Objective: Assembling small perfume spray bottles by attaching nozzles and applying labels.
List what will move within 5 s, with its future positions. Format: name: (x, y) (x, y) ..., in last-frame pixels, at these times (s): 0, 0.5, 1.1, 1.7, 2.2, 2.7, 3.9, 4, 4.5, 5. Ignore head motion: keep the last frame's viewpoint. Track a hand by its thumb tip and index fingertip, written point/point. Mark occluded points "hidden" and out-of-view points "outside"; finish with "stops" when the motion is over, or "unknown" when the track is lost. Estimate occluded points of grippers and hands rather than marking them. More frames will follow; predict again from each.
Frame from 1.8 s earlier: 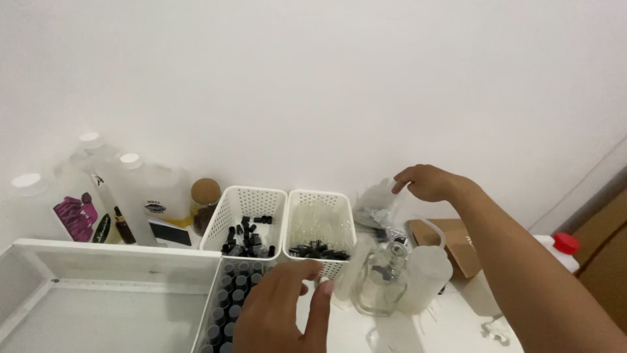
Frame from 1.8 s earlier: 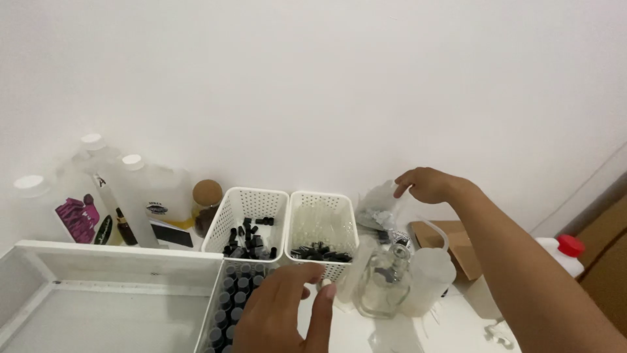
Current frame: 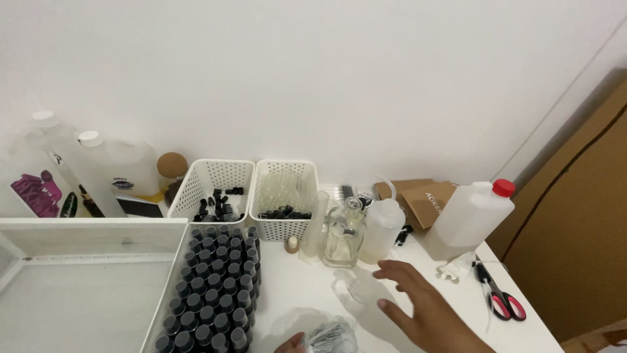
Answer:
clear plastic bag of labels: hidden (322, 325) (370, 294) (371, 290) (372, 286) (379, 285) (375, 280) (384, 278) (382, 281) (382, 284)
small clear plastic cup: (366, 290) (412, 262) (404, 251) stops
right hand: (381, 304)/(374, 283) (407, 271)/(423, 252) (397, 300)/(404, 308) (388, 320)/(387, 312) (391, 303)/(387, 305) (394, 319)/(395, 294) (398, 296)/(403, 282) (398, 296)/(400, 284) (411, 303)/(397, 288) (407, 296)/(406, 290)

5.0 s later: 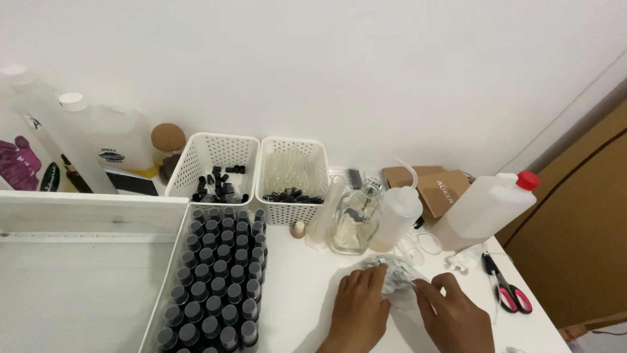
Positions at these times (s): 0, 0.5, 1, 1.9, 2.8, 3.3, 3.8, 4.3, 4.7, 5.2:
clear plastic bag of labels: (396, 277) (396, 279) (397, 280) (381, 276) (386, 273) stops
left hand: (387, 303)/(385, 267) (387, 305)/(385, 273) (386, 309)/(385, 272) (356, 327)/(341, 285) (346, 323)/(345, 299) (346, 313)/(347, 296) (353, 310)/(353, 295) (361, 300)/(362, 303) (352, 295)/(354, 299) (355, 291)/(354, 295)
right hand: (420, 291)/(419, 284) (427, 293)/(426, 287) (432, 300)/(429, 293) (383, 280)/(381, 273) (376, 286)/(373, 296) (372, 298)/(376, 295) (374, 294)/(371, 303) (365, 301)/(368, 300) (373, 294)/(375, 297) (361, 288)/(367, 300)

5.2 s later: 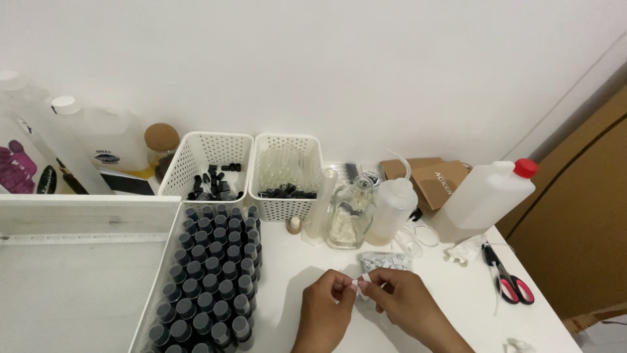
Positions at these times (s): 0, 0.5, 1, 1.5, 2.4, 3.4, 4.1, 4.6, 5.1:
left hand: (352, 285)/(352, 289) (341, 283)/(343, 285) (346, 288)/(347, 289) (348, 287)/(349, 295) (336, 285)/(339, 295) (349, 284)/(343, 297) (360, 321)/(352, 323) (348, 281)/(348, 275) (344, 280)/(345, 281)
right hand: (358, 282)/(364, 294) (371, 280)/(363, 277) (360, 285)/(357, 289) (364, 289)/(359, 288) (362, 299)/(357, 292) (370, 287)/(377, 289) (365, 281)/(375, 244) (366, 279)/(376, 254) (368, 279)/(368, 263)

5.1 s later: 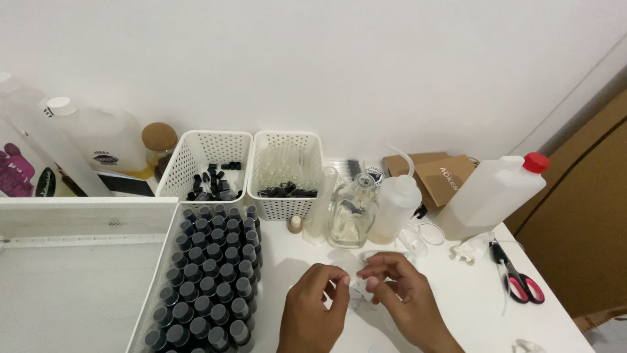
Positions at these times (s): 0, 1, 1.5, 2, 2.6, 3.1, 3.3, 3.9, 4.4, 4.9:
small white label: (361, 282) (397, 293) (369, 303) (360, 305) (362, 305) (393, 285) (458, 265) hidden hidden hidden
small white label: hidden hidden hidden hidden hidden hidden (342, 301) (355, 293) (350, 244) (335, 194)
left hand: (344, 281)/(346, 283) outside/(353, 347) (361, 309)/(357, 308) (352, 305)/(348, 301) (356, 304)/(348, 299) (352, 300)/(349, 296) (338, 308)/(343, 300) (352, 295)/(355, 290) (348, 238)/(350, 237) (329, 200)/(336, 189)
right hand: (370, 280)/(370, 263) (404, 292)/(401, 297) (382, 309)/(382, 312) (368, 300)/(369, 308) (367, 301)/(368, 304) (399, 289)/(413, 275) (466, 268)/(463, 263) (474, 283)/(471, 277) (392, 255)/(385, 248) (344, 194)/(344, 190)

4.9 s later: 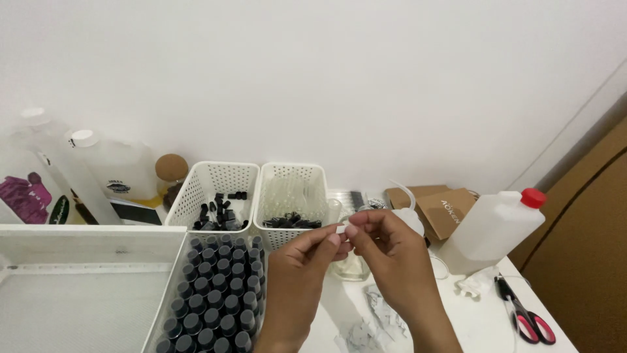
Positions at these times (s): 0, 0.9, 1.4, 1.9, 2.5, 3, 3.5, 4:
left hand: (336, 235)/(342, 223) (326, 236)/(334, 225) (325, 245)/(343, 233) (335, 246)/(347, 231) (320, 254)/(338, 228) (321, 254)/(341, 233) (327, 252)/(341, 229) (326, 250)/(341, 228)
right hand: (351, 228)/(350, 224) (342, 230)/(337, 226) (345, 234)/(347, 232) (350, 237)/(347, 232) (342, 235)/(340, 231) stops

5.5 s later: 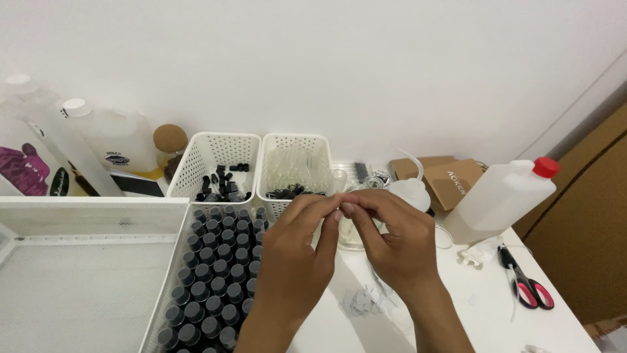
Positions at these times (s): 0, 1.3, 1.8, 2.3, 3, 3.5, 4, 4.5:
small white label: (340, 204) (339, 207) (330, 208) (327, 206) (341, 203) (335, 207) (342, 206) (341, 205)
left hand: (335, 213)/(344, 198) (331, 212)/(335, 207) (326, 211)/(326, 208) (321, 206)/(326, 205) (337, 211)/(341, 204) (328, 210)/(337, 204) (335, 212)/(343, 205) (335, 213)/(343, 207)
right hand: (348, 204)/(344, 201) (348, 210)/(343, 210) (345, 216)/(332, 209) (339, 214)/(336, 204) (349, 206)/(348, 201) stops

